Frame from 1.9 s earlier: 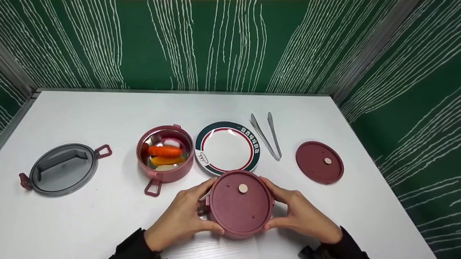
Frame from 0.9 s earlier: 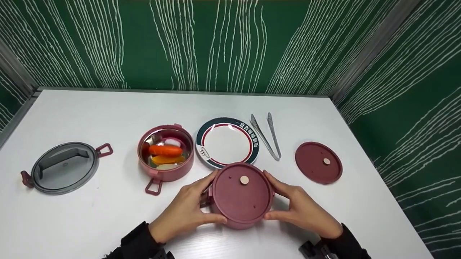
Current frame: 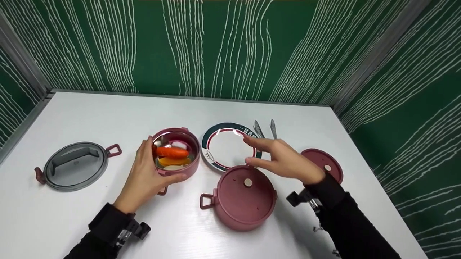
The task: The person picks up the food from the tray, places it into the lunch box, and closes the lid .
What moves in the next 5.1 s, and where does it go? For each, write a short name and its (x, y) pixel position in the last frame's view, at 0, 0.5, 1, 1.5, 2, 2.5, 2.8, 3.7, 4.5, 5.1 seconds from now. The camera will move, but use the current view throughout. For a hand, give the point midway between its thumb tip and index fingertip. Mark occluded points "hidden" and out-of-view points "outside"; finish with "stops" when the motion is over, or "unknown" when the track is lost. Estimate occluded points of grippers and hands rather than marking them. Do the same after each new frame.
pink steel-lined lunch box tier with vegetables: (175, 154) (174, 155) (175, 166) (173, 179) (172, 186) stops
round pink lid with white knob: (325, 164) (325, 164) (325, 164) (325, 164) (325, 164) (325, 164) (325, 164) (319, 167) (315, 158) (262, 143)
left hand: (177, 154) (172, 155) (173, 164) (168, 177) (159, 180) (162, 182) stops
right hand: (254, 148) (249, 143) (222, 146) (209, 172) (211, 179) (254, 143) (317, 130) (344, 166) (338, 156) (286, 137)

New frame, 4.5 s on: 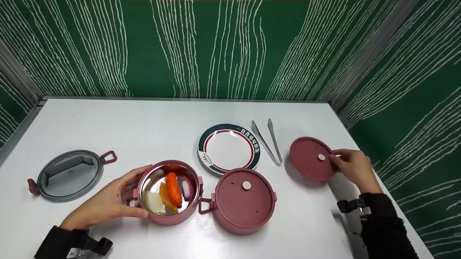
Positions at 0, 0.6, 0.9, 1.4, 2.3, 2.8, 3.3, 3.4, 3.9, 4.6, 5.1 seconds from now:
pink steel-lined lunch box tier with vegetables: (169, 192) (169, 192) (169, 192) (167, 202) (169, 199) stops
round pink lid with white knob: (313, 159) (256, 149) (225, 156) (179, 179) (167, 188) stops
right hand: (337, 154) (283, 137) (254, 139) (207, 156) (193, 172) (199, 180) (199, 181) (199, 180) (200, 181) (199, 181) (195, 181)

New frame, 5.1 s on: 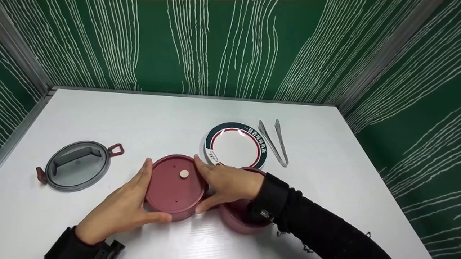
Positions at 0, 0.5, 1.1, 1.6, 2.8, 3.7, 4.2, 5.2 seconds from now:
pink lunch box tier with lid on: (241, 213) (241, 213) (241, 213) (241, 213) (241, 213) (241, 213) (253, 200) (244, 211)
left hand: (170, 185) (171, 182) (171, 187) (154, 196) (158, 201) (169, 188) (179, 188) (166, 182)
right hand: (203, 178) (200, 176) (203, 177) (211, 181) (214, 182) (245, 172) (266, 190) (234, 157)

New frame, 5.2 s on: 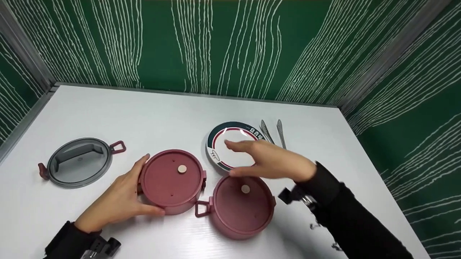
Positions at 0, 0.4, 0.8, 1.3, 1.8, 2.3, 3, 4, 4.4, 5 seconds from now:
pink steel-lined lunch box tier with vegetables: (171, 188) (171, 188) (172, 187) (170, 174) (195, 169) (233, 176) (253, 189) (252, 198) (251, 201) (250, 202)
round pink lid with white knob: (171, 178) (171, 178) (171, 177) (169, 164) (194, 159) (232, 166) (254, 180) (253, 191) stops
left hand: (168, 181) (169, 184) (169, 184) (166, 172) (191, 168) (229, 173) (252, 185) (252, 197) (251, 200) (249, 200)
right hand: (236, 157) (212, 169) (208, 180) (206, 157) (234, 150) (270, 161) (289, 178) (287, 189) stops

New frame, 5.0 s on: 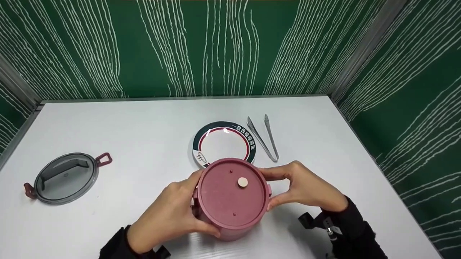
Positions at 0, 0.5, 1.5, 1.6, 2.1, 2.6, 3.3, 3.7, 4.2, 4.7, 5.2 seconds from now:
left hand: (229, 201) (209, 201) (209, 204) (210, 204) (210, 204) (208, 202) stops
right hand: (268, 188) (268, 201) (267, 203) (267, 202) (269, 203) (269, 202) (268, 201) (269, 200) (270, 200) (271, 200) (273, 197)

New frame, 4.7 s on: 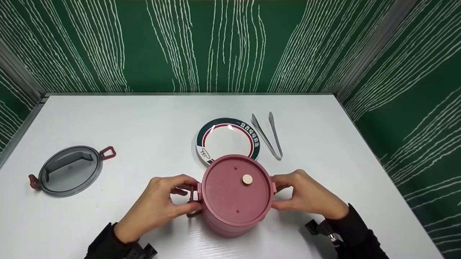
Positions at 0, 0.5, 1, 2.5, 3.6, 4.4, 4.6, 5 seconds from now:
left hand: (212, 196) (211, 195) (207, 198) (210, 199) (209, 202) (195, 168) (204, 170) (209, 168)
right hand: (275, 197) (277, 194) (281, 196) (273, 200) (274, 200) (288, 163) (284, 165) (278, 168)

